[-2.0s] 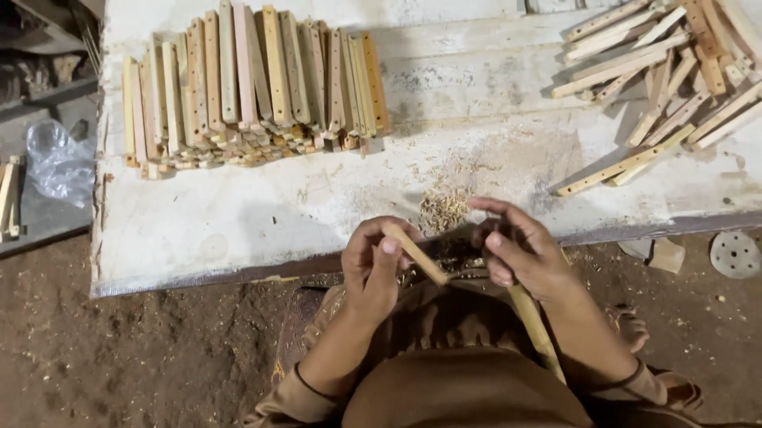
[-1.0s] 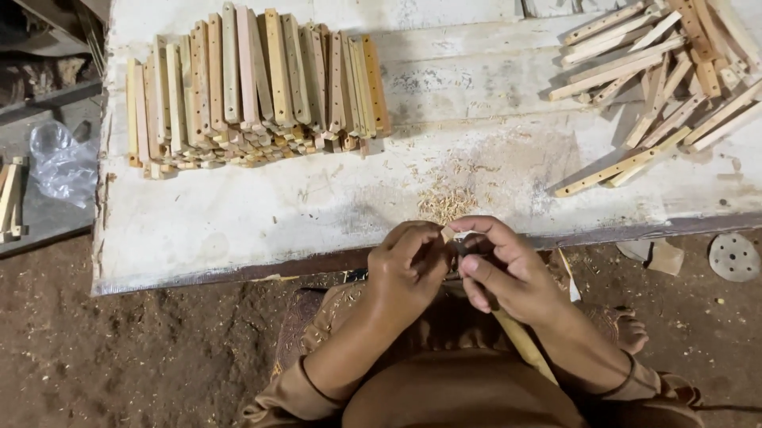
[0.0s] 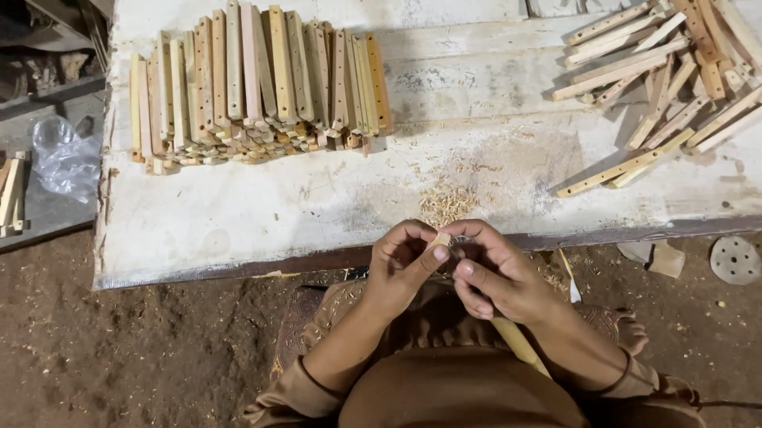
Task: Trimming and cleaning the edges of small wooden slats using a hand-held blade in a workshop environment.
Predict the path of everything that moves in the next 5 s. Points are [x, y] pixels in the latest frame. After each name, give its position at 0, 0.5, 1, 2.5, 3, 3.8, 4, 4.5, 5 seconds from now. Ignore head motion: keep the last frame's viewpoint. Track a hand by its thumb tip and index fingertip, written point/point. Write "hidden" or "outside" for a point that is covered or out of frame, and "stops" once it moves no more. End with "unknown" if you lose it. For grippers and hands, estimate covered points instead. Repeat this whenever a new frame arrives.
long wooden-handled knife: [502, 323] [512, 309] [500, 324] [498, 324] [513, 309] [395, 135] [387, 128] [562, 231] [656, 299]
pale drilled wooden slat: [441, 244] [442, 261] [440, 243] [435, 246] [442, 252] [332, 79] stops
yellowish drilled wooden slat: [612, 172] [612, 172] [612, 172] [612, 172] [612, 172] [612, 172] [612, 172] [612, 172] [665, 151]
left hand: [446, 247]/[437, 239] [455, 268]/[444, 262] [432, 242]/[436, 243] [435, 249]/[431, 249] [439, 254]/[443, 246] [333, 138]/[327, 136] [333, 119]/[320, 125] [490, 169]/[480, 173] [619, 167]/[623, 162]
right hand: [465, 265]/[446, 234] [480, 237]/[464, 212] [461, 264]/[443, 231] [456, 262]/[440, 240] [482, 246]/[470, 209] [328, 35]/[328, 9] [316, 33]/[322, 8] [519, 143]/[512, 98] [682, 212]/[664, 181]

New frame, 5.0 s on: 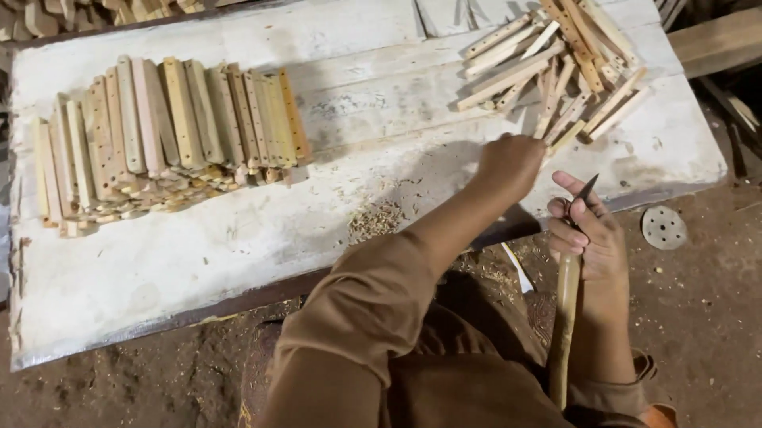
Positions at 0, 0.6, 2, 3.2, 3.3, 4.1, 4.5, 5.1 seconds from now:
long wooden-handled knife: [568, 285] [447, 329] [434, 343] [428, 342] [427, 342] [427, 336] [434, 330] [420, 341]
yellowish drilled wooden slat: [550, 150] [343, 261] [320, 300] [319, 290] [318, 290] [323, 284] [309, 284] [315, 295]
left hand: [526, 167]/[528, 161] [377, 252]/[368, 234] [367, 278]/[361, 277] [357, 270]/[355, 270] [357, 270]/[354, 269] [358, 271]/[357, 274] [335, 266]/[360, 266] [355, 274]/[354, 281]
right hand: [573, 202]/[557, 176] [401, 270]/[383, 235] [391, 286]/[372, 260] [384, 285]/[367, 255] [383, 286]/[366, 256] [382, 278]/[362, 258] [395, 269]/[373, 242] [374, 287]/[356, 262]

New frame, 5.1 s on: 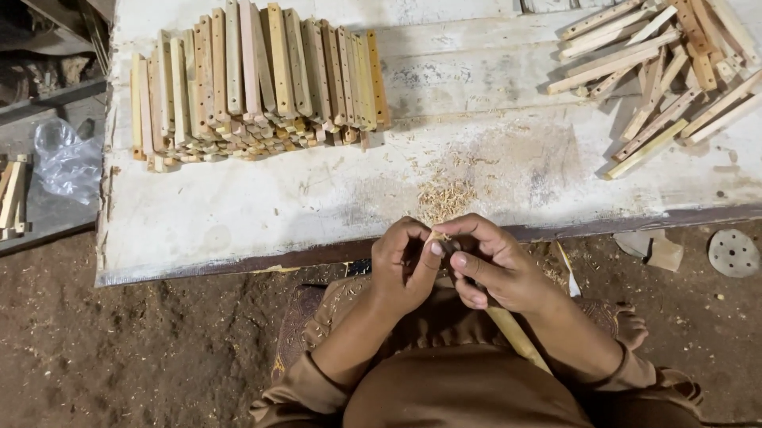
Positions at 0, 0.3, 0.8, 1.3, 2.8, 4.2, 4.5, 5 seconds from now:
long wooden-handled knife: [498, 313] [502, 311] [503, 310] [520, 292] [511, 308] [502, 311] [512, 304] [500, 314]
left hand: [438, 237]/[432, 245] [439, 236]/[435, 243] [438, 234]/[434, 245] [392, 228]/[406, 218] [449, 237]/[444, 225] [440, 240]/[435, 245] [422, 225]/[445, 236] [437, 232]/[439, 238]
right hand: [455, 253]/[436, 226] [461, 254]/[442, 231] [462, 250]/[444, 228] [480, 222]/[464, 202] [473, 244]/[456, 221] [465, 247]/[441, 228] [484, 233]/[459, 210] [460, 252]/[443, 221]

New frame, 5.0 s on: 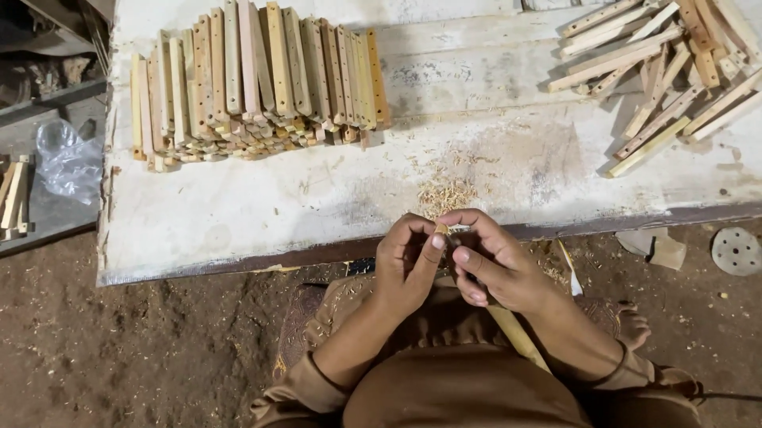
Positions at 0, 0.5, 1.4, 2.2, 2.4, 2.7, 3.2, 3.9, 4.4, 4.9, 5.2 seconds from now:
long wooden-handled knife: [500, 314] [503, 311] [499, 313] [500, 290] [480, 230] [412, 137] [406, 130] [629, 290] [624, 290] [539, 299] [511, 317]
yellowish drilled wooden slat: [439, 232] [439, 230] [427, 240] [440, 229] [415, 183] [356, 88] [337, 78] [326, 73] stops
light drilled wooden slat: [605, 68] [605, 68] [605, 68] [605, 68] [605, 68] [605, 68] [605, 68] [631, 45] [607, 87] [477, 200] [447, 222]
left hand: [437, 232]/[438, 238] [436, 232]/[443, 239] [420, 237]/[436, 235] [429, 235]/[435, 231] [405, 221]/[396, 197] [352, 153]/[345, 137] [345, 123]/[324, 124] [620, 67]/[629, 49] [598, 98]/[595, 85] [487, 210]/[481, 193] [440, 233]/[444, 211]
right hand: [460, 251]/[442, 221] [461, 245]/[446, 227] [459, 252]/[439, 223] [441, 235]/[435, 191] [419, 162]/[418, 117] [339, 26]/outside [326, 25]/outside [634, 201]/[618, 178] [644, 190]/[614, 172] [508, 229]/[490, 199] [470, 252]/[455, 214]

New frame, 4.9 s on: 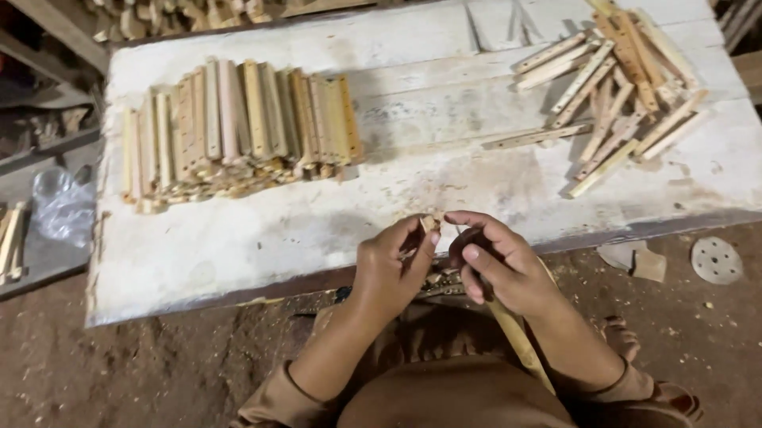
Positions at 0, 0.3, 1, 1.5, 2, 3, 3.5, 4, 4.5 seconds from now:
long wooden-handled knife: [502, 315] [474, 334] [494, 332] [474, 345] [473, 335] [469, 339] [477, 333] [466, 340] [488, 324]
light drilled wooden slat: [429, 226] [406, 248] [420, 260] [403, 264] [402, 261] [399, 268] [393, 262] [395, 266] [401, 292]
left hand: [443, 234]/[438, 219] [407, 258]/[408, 237] [431, 268]/[425, 249] [405, 270]/[405, 264] [410, 265]/[407, 264] [404, 271]/[401, 273] [382, 262]/[406, 263] [401, 266]/[399, 272] [414, 295]/[418, 293]
right hand: [470, 250]/[453, 223] [434, 274]/[419, 239] [458, 256]/[435, 231] [435, 281]/[418, 247] [428, 269]/[410, 247] [428, 278]/[409, 258] [439, 267]/[415, 240] [423, 280]/[406, 253] [447, 244]/[429, 226]

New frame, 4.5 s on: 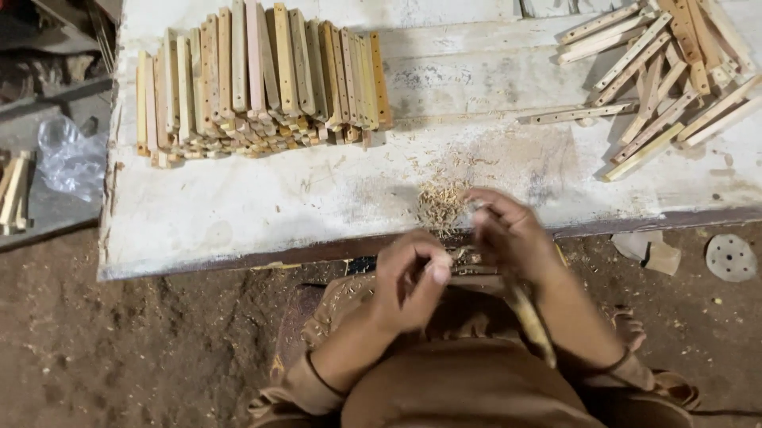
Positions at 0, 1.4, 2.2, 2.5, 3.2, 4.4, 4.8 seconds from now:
long wooden-handled knife: [519, 300] [520, 303] [508, 305] [514, 304] [500, 308] stops
light drilled wooden slat: [438, 260] [450, 224] [445, 224] [436, 229] stops
left hand: [446, 265]/[448, 264] [463, 242]/[456, 225] [451, 235]/[445, 220] [437, 236]/[442, 224] [437, 239]/[430, 240] stops
right hand: [482, 215]/[463, 195] [494, 230]/[475, 200] [471, 238]/[452, 218] [487, 234]/[467, 201] [460, 245]/[441, 224] stops

